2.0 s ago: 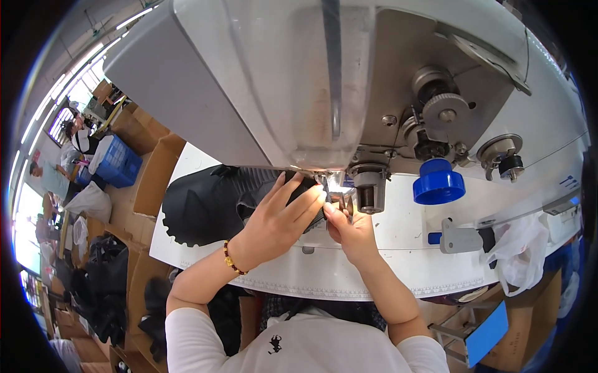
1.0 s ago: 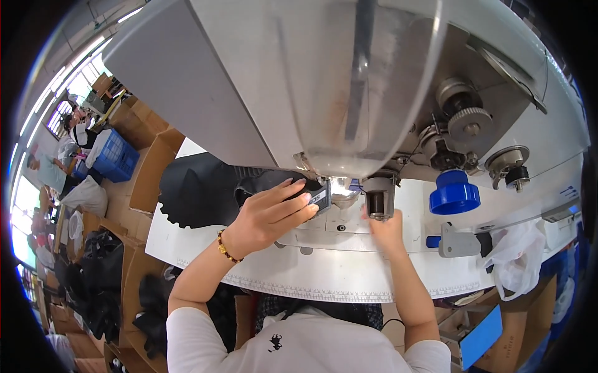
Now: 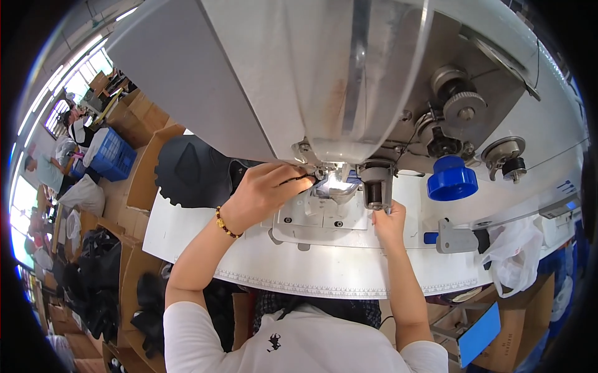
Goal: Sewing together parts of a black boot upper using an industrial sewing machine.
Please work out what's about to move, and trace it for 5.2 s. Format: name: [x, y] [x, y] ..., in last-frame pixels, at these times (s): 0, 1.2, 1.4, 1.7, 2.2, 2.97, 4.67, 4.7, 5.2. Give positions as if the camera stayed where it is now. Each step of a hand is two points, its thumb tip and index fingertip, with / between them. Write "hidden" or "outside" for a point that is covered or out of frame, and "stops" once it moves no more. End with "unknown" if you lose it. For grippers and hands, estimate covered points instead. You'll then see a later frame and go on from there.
black boot upper: [217, 177] [227, 265] [231, 269] [233, 273] [233, 266] [234, 259] [282, 270] [282, 270] [291, 269]
small metal thread snips: hidden [373, 212] [372, 213] [376, 213] [376, 211] hidden [319, 235] [320, 235] [326, 230]
left hand: [296, 189]/[308, 183] [290, 212]/[304, 202] [289, 217]/[306, 206] [294, 216]/[310, 204] [299, 204]/[309, 194] [298, 189]/[311, 182] [290, 168]/[281, 174] [290, 169]/[282, 174] [292, 165]/[291, 153]
right hand: [373, 195]/[370, 210] [358, 203]/[358, 215] [358, 204]/[357, 217] [361, 203]/[359, 216] [361, 203]/[362, 215] unknown

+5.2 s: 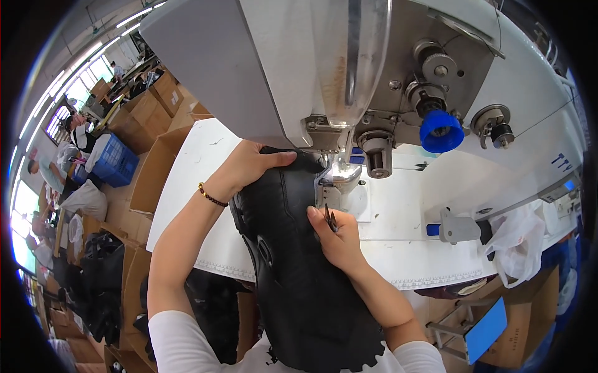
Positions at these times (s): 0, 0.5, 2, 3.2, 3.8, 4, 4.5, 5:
black boot upper: [297, 259] [312, 260] [365, 245] [311, 250] [297, 255] [297, 256] [298, 253] [302, 248]
small metal thread snips: [331, 219] [342, 212] [379, 202] [352, 212] [336, 227] [337, 229] [335, 217] [339, 207]
left hand: [296, 157]/[296, 146] [293, 162]/[291, 160] [307, 184]/[310, 189] [301, 159]/[301, 146] [271, 232]/[252, 195] [271, 232]/[255, 198] [271, 221]/[255, 187] [272, 211]/[257, 176]
right hand: [314, 210]/[321, 236] [326, 203]/[337, 228] [367, 208]/[363, 204] [336, 205]/[341, 220] [320, 213]/[324, 229] [319, 214]/[326, 230] [318, 203]/[330, 224] [320, 196]/[323, 207]

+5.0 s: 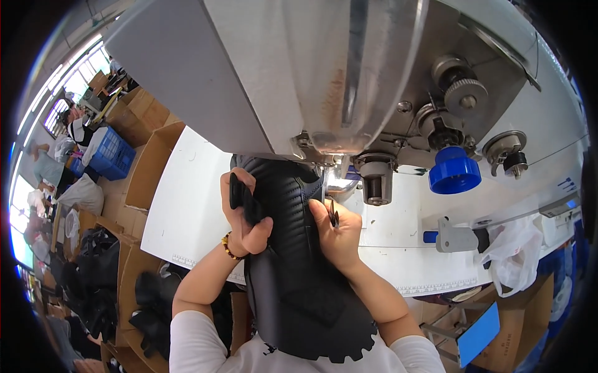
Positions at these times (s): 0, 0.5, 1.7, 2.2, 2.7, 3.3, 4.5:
black boot upper: [294, 256] [302, 255] [283, 239] [278, 235] [275, 227] [265, 205] [252, 196]
small metal thread snips: [334, 214] [345, 214] [340, 221] [334, 209] [343, 213] [342, 202] [338, 207]
left hand: [264, 219]/[249, 183] [273, 221]/[253, 179] [262, 180]/[261, 141] [263, 153]/[267, 156] [267, 139]/[275, 127] [233, 109]/[234, 96] [244, 234]/[245, 220]
right hand: [315, 203]/[317, 215] [326, 201]/[333, 222] [320, 205]/[324, 214] [318, 191]/[322, 204] [320, 200]/[323, 216] [311, 187]/[317, 213] [317, 194]/[317, 217]

